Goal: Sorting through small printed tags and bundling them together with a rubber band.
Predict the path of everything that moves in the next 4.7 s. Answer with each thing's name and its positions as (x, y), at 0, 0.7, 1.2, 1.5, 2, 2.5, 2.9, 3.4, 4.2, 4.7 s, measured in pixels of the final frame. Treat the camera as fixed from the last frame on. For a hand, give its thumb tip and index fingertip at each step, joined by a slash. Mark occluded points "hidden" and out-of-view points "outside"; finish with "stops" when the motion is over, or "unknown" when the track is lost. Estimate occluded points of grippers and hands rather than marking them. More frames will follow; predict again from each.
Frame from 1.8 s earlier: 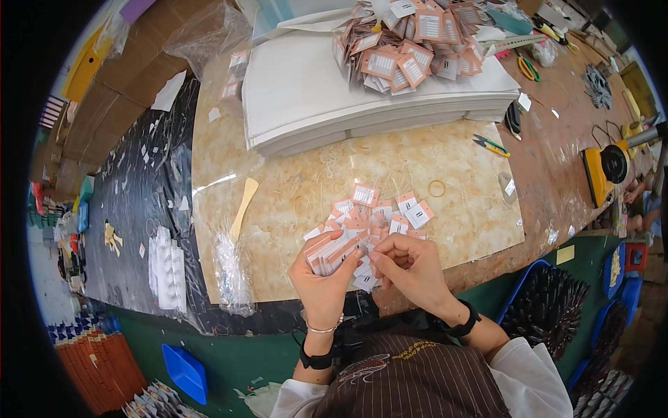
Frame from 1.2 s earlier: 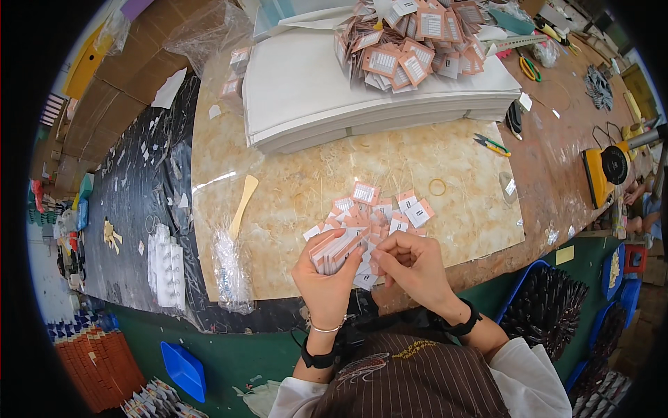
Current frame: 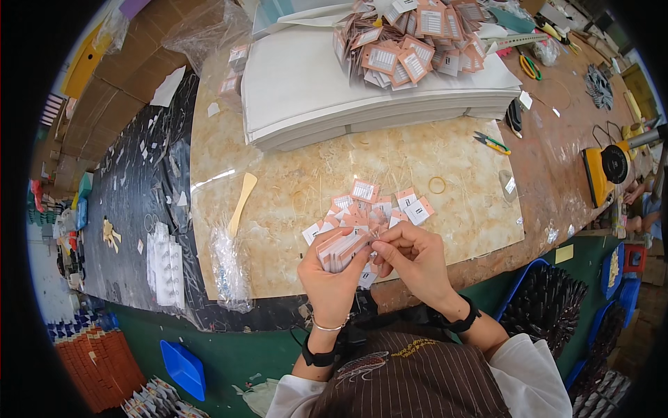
stack of pink and white tags: (342, 249) (353, 252) (321, 239) (345, 243) (340, 246) (343, 248) (354, 257) (332, 245) (339, 248) (347, 249)
left hand: (366, 248)/(350, 231) (370, 260)/(363, 231) (335, 242)/(328, 222) (364, 248)/(352, 224) (366, 249)/(346, 229) (368, 245)/(349, 230) (369, 253)/(361, 238) (351, 253)/(342, 233) (362, 249)/(346, 232) (366, 256)/(356, 239)
right hand: (378, 246)/(378, 246) (419, 199)/(416, 205) (430, 191)/(430, 190) (382, 246)/(381, 248) (380, 246)/(383, 251) (380, 242)/(382, 246) (383, 245)/(378, 244) (416, 183)/(415, 190) (375, 244)/(376, 246) (388, 222)/(386, 226)

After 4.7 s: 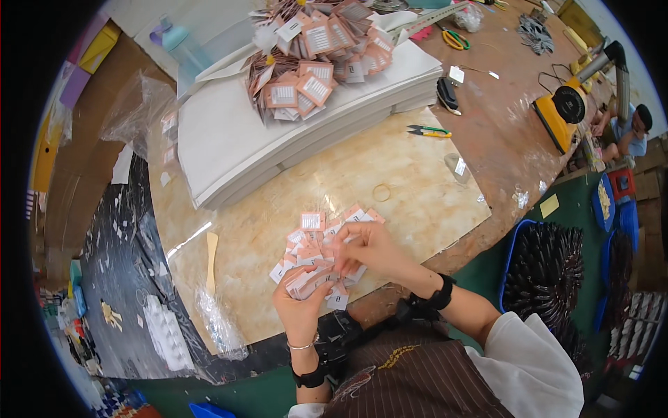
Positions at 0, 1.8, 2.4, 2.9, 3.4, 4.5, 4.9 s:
stack of pink and white tags: (309, 281) (300, 273) (296, 275) (327, 283) (311, 280) (322, 284) (315, 272)
left hand: (328, 282)/(315, 269) (317, 267)/(297, 254) (315, 266)/(294, 257) (341, 274)/(322, 256) (326, 280)/(313, 257) (337, 291)/(326, 261) (324, 271)/(306, 262)
right hand: (338, 246)/(338, 250) (361, 267)/(362, 268) (360, 269)/(362, 269) (352, 259)/(343, 254) (374, 216)/(366, 219) (370, 204)/(361, 204) (405, 180)/(397, 174)

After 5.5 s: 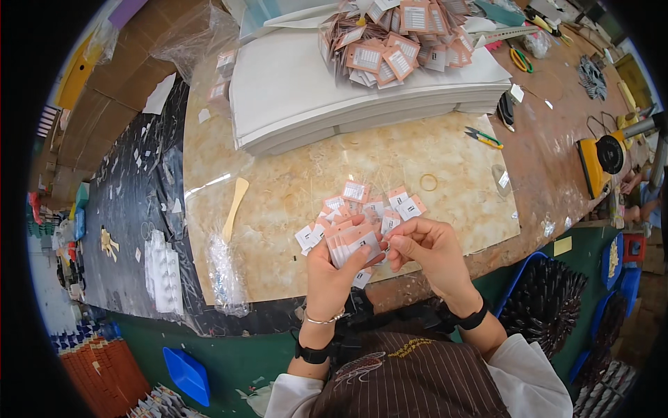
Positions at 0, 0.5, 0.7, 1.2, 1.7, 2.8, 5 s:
stack of pink and white tags: (353, 245) (350, 250) (349, 251) (364, 261) (373, 270) (346, 237) (358, 264)
left hand: (368, 246)/(361, 218) (377, 249)/(361, 223) (378, 247)/(359, 225) (372, 254)/(367, 221) (368, 265)/(386, 233) (362, 243)/(347, 228) (369, 266)/(369, 247)
right hand: (396, 239)/(390, 239) (386, 245)/(383, 244) (386, 244)/(385, 243) (394, 244)/(384, 236) (392, 252)/(384, 255) (469, 176)/(464, 171) (417, 206)/(412, 209)

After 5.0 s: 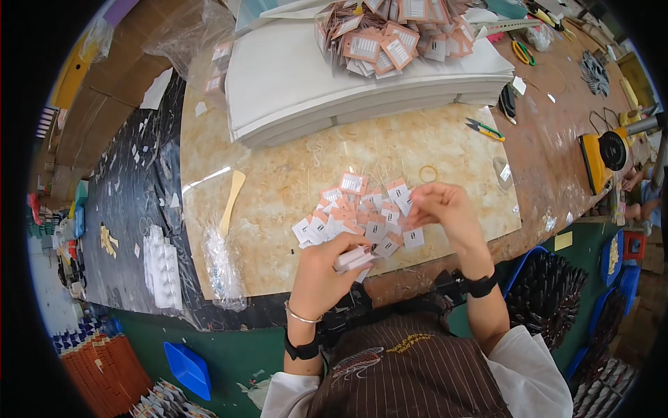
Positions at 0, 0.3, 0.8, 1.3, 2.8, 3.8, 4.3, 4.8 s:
stack of pink and white tags: (354, 258) (350, 238) (321, 234) (322, 243) (360, 253) (323, 232) (330, 240) (331, 245)
left hand: (366, 260)/(365, 241) (365, 244)/(352, 230) (336, 236)/(325, 215) (345, 242)/(330, 220) (372, 258)/(360, 206) (343, 233)/(332, 217) (350, 241)/(338, 218) (358, 241)/(342, 223)
right hand: (414, 199)/(410, 202) (431, 175)/(427, 174) (407, 225)/(403, 227) (374, 256)/(374, 258) (387, 237)/(383, 236) (441, 194)/(436, 192) (375, 252)/(374, 252) (376, 245)/(376, 246)

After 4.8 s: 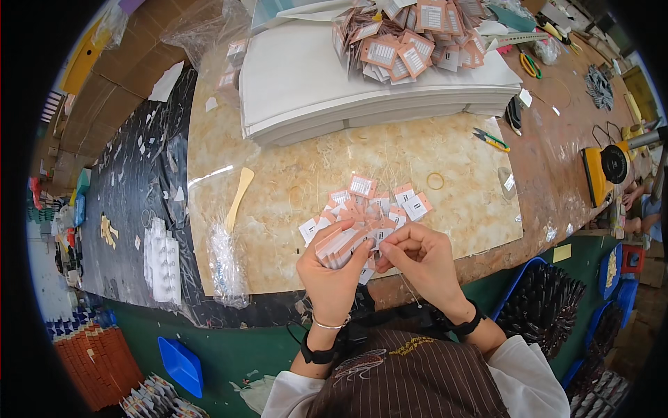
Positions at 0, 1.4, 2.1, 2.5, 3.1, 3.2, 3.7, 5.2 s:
stack of pink and white tags: (341, 245) (333, 233) (331, 241) (333, 240) (337, 242) (342, 245) (352, 248) (332, 243)
left hand: (368, 242)/(353, 223) (348, 233)/(330, 219) (355, 241)/(342, 217) (356, 240)/(343, 217) (359, 240)/(345, 214) (362, 243)/(345, 213) (363, 259)/(353, 210) (356, 243)/(342, 220)
right hand: (386, 247)/(385, 248) (451, 186)/(447, 181) (384, 249)/(384, 252) (383, 252)/(384, 255) (383, 248)/(383, 252) (381, 246)/(381, 246) (386, 225)/(382, 229) (372, 252)/(376, 255)

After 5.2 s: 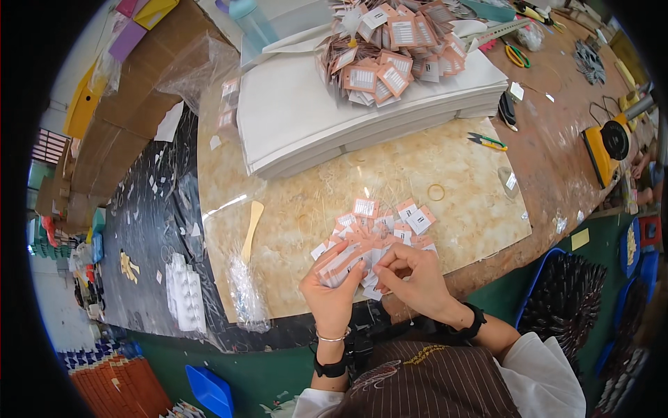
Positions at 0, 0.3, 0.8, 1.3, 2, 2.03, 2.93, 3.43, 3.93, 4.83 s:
stack of pink and white tags: (340, 265) (351, 271) (358, 265) (324, 262) (338, 269) (337, 269) (377, 270) (340, 269) (356, 275) (288, 291)
small loose pile of strung tags: (378, 231) (378, 231) (378, 231) (378, 231) (378, 231) (378, 231) (378, 231) (378, 231) (369, 242) (381, 247)
left hand: (362, 263)/(347, 243) (369, 269)/(350, 239) (373, 270)/(361, 246) (340, 259)/(324, 245) (357, 268)/(349, 249) (358, 268)/(349, 250) (372, 279)/(369, 243) (348, 270)/(337, 256) (362, 282)/(354, 262) (295, 287)/(283, 283)
right hand: (378, 270)/(382, 272) (378, 260)/(378, 259) (411, 206)/(407, 210) (498, 212)/(499, 209) (373, 265)/(377, 265) (372, 264)/(376, 264) (385, 251)/(380, 255) (406, 178)/(406, 181) (358, 254)/(345, 248) (316, 218)/(303, 219)

